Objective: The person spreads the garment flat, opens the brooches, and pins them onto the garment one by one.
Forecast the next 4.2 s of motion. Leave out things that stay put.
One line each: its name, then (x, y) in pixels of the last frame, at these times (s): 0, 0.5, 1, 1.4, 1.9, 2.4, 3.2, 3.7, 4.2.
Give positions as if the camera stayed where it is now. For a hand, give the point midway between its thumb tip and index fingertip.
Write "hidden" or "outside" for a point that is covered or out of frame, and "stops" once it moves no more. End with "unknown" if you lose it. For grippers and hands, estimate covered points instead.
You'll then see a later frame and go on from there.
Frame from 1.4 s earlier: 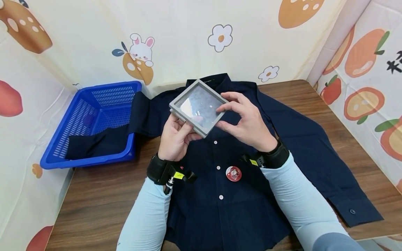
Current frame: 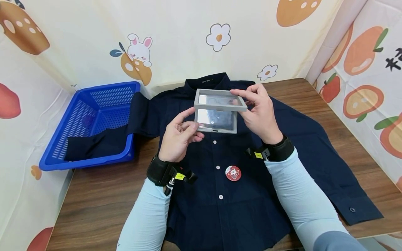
grey square display case with clear window: (218, 111) (216, 107) (215, 107) (215, 105) (213, 105) (213, 106) (209, 105) (209, 98) (217, 92)

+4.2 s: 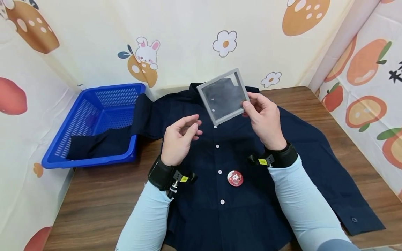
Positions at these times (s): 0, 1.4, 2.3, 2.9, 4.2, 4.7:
grey square display case with clear window: (224, 96) (308, 91) (304, 100) (301, 100) (309, 98) (309, 98)
left hand: (198, 121) (199, 124) (202, 125) (202, 126) (207, 130) (210, 141)
right hand: (246, 97) (327, 96) (322, 107) (317, 104) (275, 92) (238, 150)

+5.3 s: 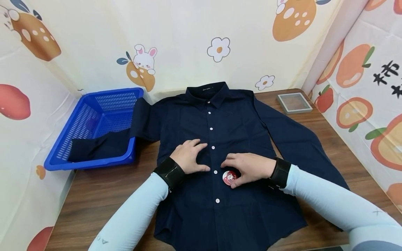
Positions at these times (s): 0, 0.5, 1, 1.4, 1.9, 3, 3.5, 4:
round red and white pin badge: (230, 178) (230, 177) (228, 175) (229, 164) (229, 150) (221, 143) (218, 139) (218, 138)
left hand: (208, 156) (206, 164) (206, 165) (206, 165) (205, 165) (219, 141) (214, 139) (213, 140)
right hand: (226, 178) (227, 182) (226, 179) (226, 169) (228, 155) (222, 143) (221, 142) (219, 139)

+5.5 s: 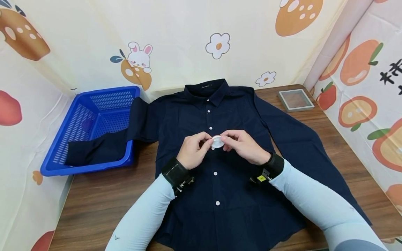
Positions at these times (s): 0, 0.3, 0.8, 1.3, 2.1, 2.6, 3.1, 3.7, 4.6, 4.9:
round red and white pin badge: (217, 142) (218, 142) (223, 144) (219, 143) (236, 118) (238, 99) (237, 97) (236, 98) (232, 104) (234, 104)
left hand: (213, 142) (214, 142) (219, 143) (216, 137) (215, 121) (216, 112) (223, 111) (229, 108) stops
right hand: (220, 139) (225, 136) (224, 140) (224, 143) (240, 116) (242, 98) (241, 96) (239, 97) (235, 102) (236, 101)

